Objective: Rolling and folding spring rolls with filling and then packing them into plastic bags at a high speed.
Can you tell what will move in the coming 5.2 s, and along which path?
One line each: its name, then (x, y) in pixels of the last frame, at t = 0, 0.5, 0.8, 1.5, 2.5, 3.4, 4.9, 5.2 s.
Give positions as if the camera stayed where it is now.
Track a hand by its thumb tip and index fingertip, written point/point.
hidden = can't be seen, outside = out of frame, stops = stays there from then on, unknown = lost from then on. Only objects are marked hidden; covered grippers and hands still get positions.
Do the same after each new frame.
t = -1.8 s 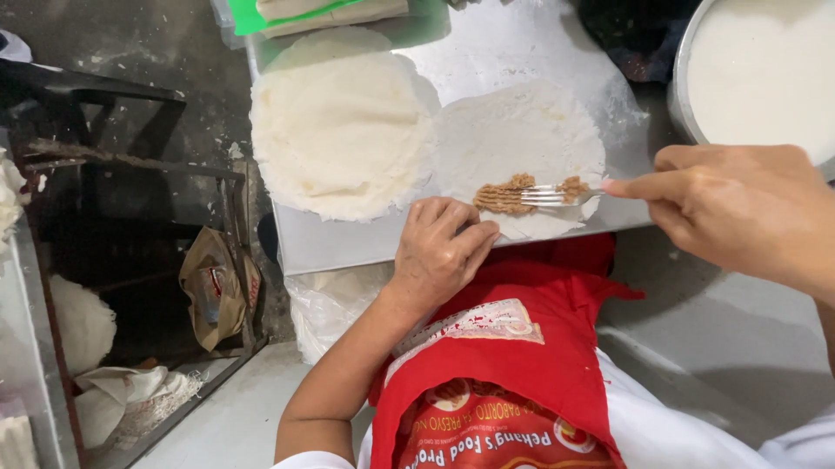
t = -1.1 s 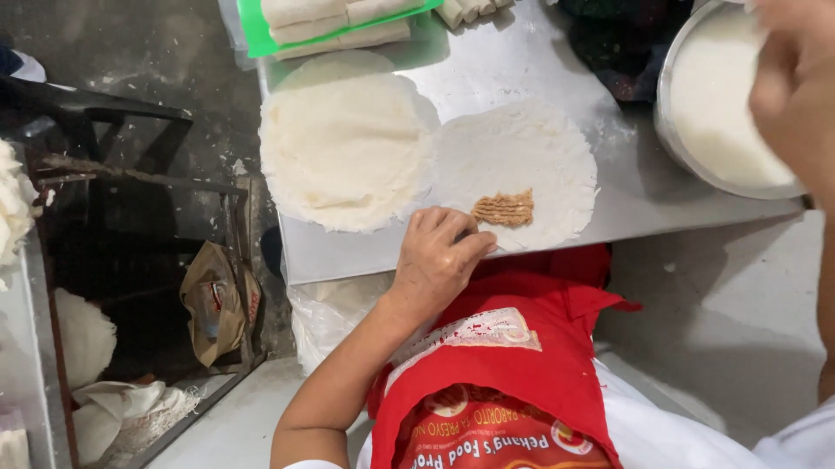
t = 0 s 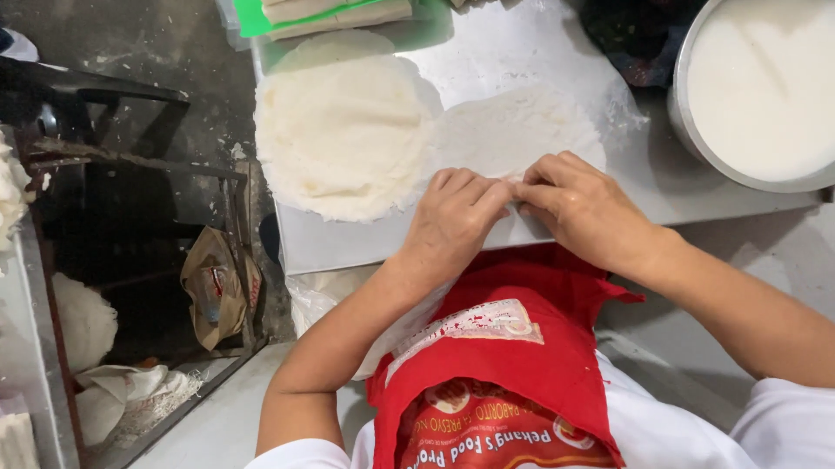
left hand: (507, 204)/(508, 195) (511, 181)/(510, 178) (479, 171)/(534, 164) (486, 177)/(500, 173) (475, 175)/(498, 164) (484, 177)/(514, 168) (490, 142)/(486, 150) (487, 139)/(484, 144)
right hand: (526, 205)/(521, 200) (540, 160)/(533, 163) (580, 165)/(570, 159) (522, 178)/(498, 177) (690, 122)/(636, 94) (569, 96)/(501, 83) (526, 150)/(517, 147) (519, 135)/(516, 134)

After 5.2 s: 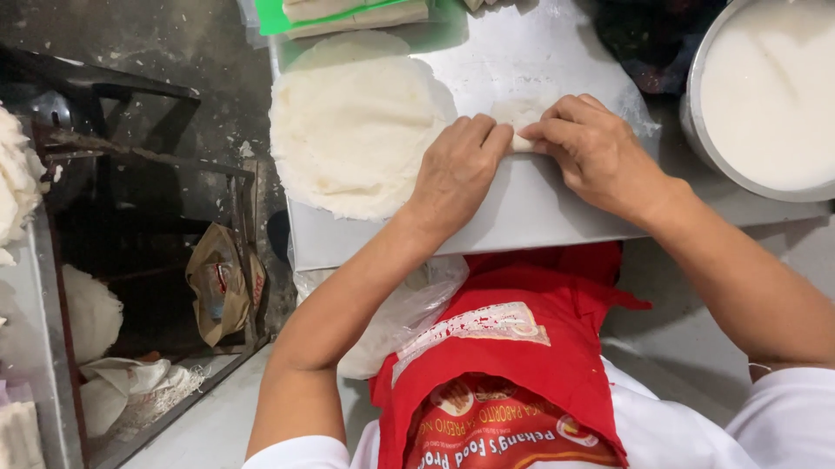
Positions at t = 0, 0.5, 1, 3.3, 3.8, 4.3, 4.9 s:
spring roll wrapper: (522, 134) (524, 124) (526, 111) hidden hidden hidden hidden
left hand: (499, 142)/(496, 147) (471, 124)/(491, 139) (484, 109)/(499, 104) unknown
right hand: (531, 139)/(528, 138) (554, 120)/(539, 115) (549, 114)/(543, 100) unknown

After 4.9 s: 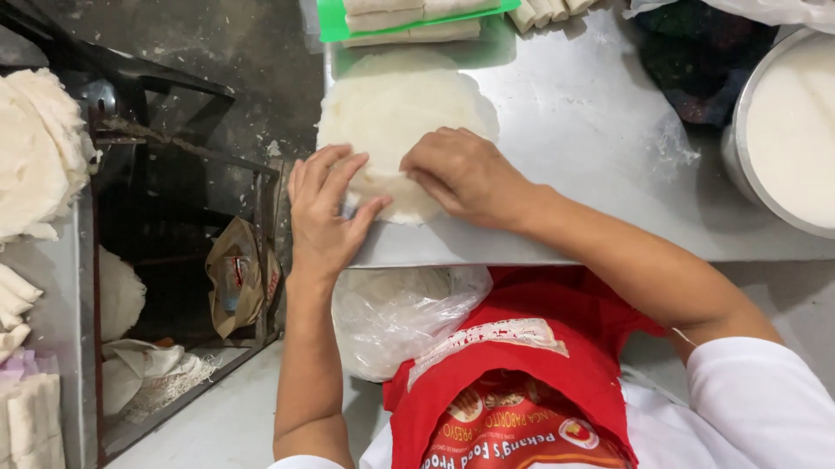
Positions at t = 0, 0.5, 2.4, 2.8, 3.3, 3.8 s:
spring roll wrapper: (404, 141) (599, 192) stops
left hand: (387, 195)/(366, 160) (484, 160)/(473, 140) (549, 266)/(549, 262) (550, 266)/(547, 261) (550, 265)/(549, 261) (545, 253)/(544, 262)

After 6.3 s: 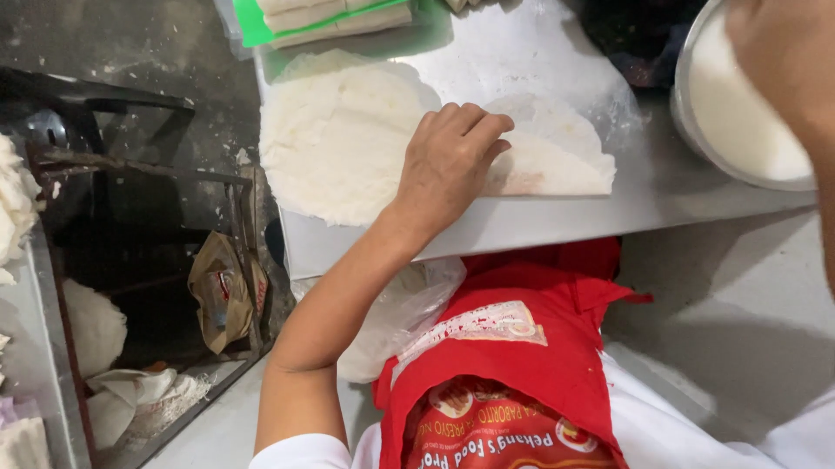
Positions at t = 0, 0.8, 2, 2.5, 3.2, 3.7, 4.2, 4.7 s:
spring roll wrapper: (545, 151) (519, 140) (510, 135) (513, 139) (504, 146) (509, 147) (511, 137) (512, 139)
left hand: (501, 142)/(508, 130) (519, 191)/(512, 190) (489, 180)/(505, 172) (495, 181)/(505, 178) (505, 195)/(523, 167) (496, 193)/(509, 154) (505, 162)/(497, 163) (498, 129)/(492, 141)
right hand: (612, 97)/(597, 98) (531, 184)/(532, 187) (520, 184)/(499, 185) (788, 119)/(724, 101) (531, 140)/(484, 117) (515, 192)/(519, 176) (519, 165)/(526, 163) (519, 151)/(522, 149)

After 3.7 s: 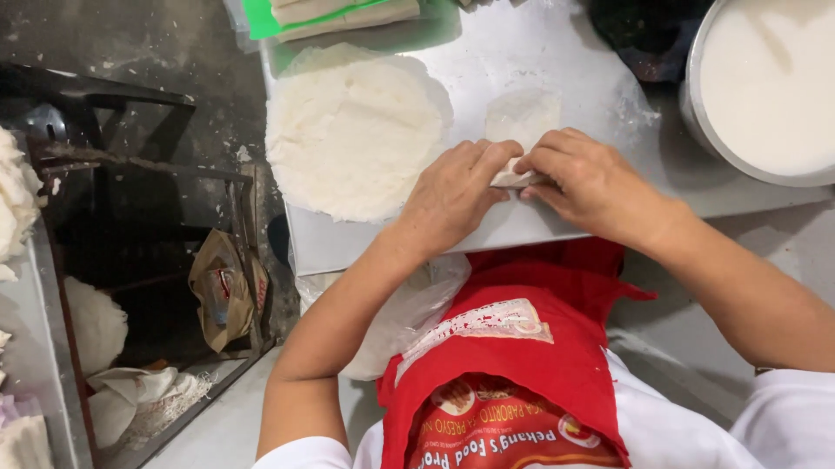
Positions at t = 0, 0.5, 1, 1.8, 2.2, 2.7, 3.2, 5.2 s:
spring roll wrapper: (519, 146) (521, 136) (521, 138) (519, 128) (521, 111) (529, 94) (538, 72) hidden
left hand: (504, 192)/(519, 153) (514, 161)/(506, 162) (507, 128)/(501, 140) (478, 122)/(493, 135) (471, 109)/(488, 120) (484, 95)/(500, 108) (515, 70)/(518, 51) (292, 42)/(287, 11)
right hand: (523, 191)/(527, 175) (528, 164)/(535, 162) (528, 150)/(531, 148) (537, 132)/(526, 117) (545, 107)/(537, 105) (548, 103)/(541, 84) (545, 106)/(541, 49) (423, 3)/(452, 14)

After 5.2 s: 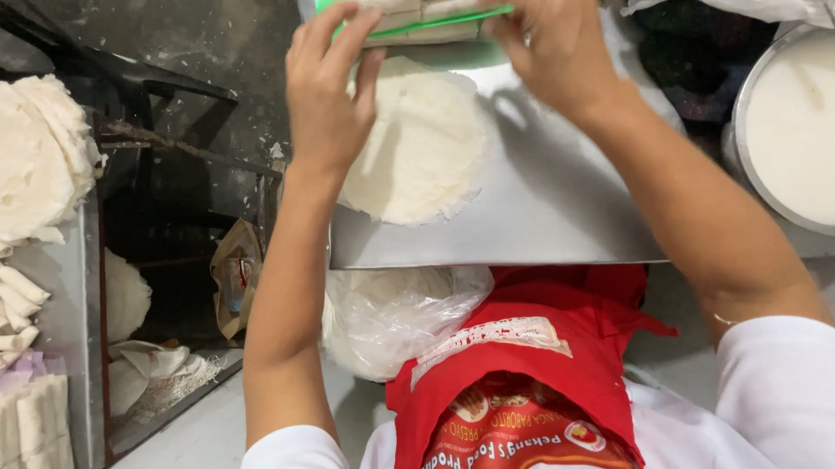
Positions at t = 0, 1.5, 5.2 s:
metal fork: outside outside (766, 108)
left hand: (374, 45)/(378, 16) (571, 272)/(542, 248) (548, 231)/(542, 244)
right hand: (495, 22)/(523, 35) (751, 171)/(773, 144) outside/(801, 128)

